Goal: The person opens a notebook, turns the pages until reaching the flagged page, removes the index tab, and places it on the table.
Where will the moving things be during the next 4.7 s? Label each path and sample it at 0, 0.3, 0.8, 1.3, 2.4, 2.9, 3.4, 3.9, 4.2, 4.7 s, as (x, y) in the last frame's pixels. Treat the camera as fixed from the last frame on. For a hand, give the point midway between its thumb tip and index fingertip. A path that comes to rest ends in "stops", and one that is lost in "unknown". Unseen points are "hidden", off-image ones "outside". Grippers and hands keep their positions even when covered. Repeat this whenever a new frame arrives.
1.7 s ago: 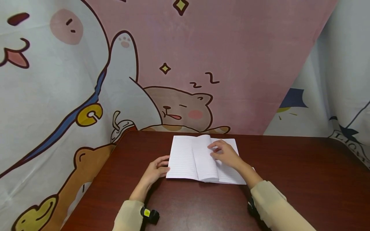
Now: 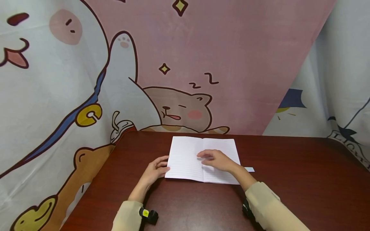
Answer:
right hand: (204, 160) (206, 158) (213, 154) (220, 152) (236, 148) (240, 146) (238, 149) stops

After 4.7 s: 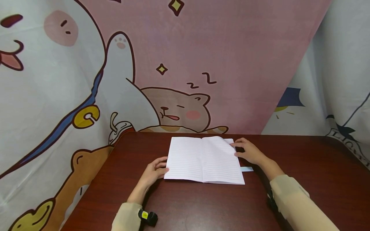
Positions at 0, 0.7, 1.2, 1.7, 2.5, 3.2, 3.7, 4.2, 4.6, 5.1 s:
right hand: (236, 150) (237, 147) (238, 146) (236, 148) (231, 149) (225, 150) (224, 150) (222, 151) (221, 150) (219, 152)

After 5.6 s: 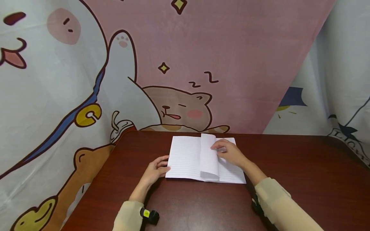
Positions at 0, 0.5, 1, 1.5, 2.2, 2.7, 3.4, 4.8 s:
right hand: (219, 151) (215, 153) (212, 153) (213, 152) (210, 152) (207, 152) stops

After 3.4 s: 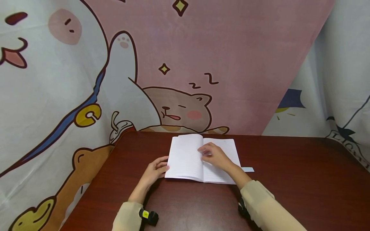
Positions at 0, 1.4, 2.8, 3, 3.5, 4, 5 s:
right hand: (205, 155) (206, 155) (228, 146) (230, 146) (232, 146) (233, 147) (235, 151)

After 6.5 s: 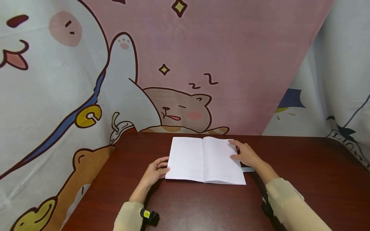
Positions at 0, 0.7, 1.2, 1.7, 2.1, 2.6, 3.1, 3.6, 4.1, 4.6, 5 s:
right hand: (234, 149) (235, 151) (234, 151) (236, 145) (235, 148) (229, 148) (228, 149) (225, 149) (222, 148) (221, 151) (219, 151)

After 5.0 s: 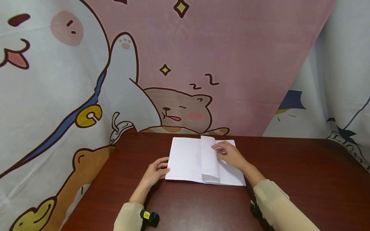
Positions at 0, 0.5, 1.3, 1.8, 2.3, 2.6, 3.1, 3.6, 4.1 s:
right hand: (219, 152) (215, 152) (210, 154) (207, 155) (204, 159) (204, 159) (212, 156) (230, 152) (238, 150)

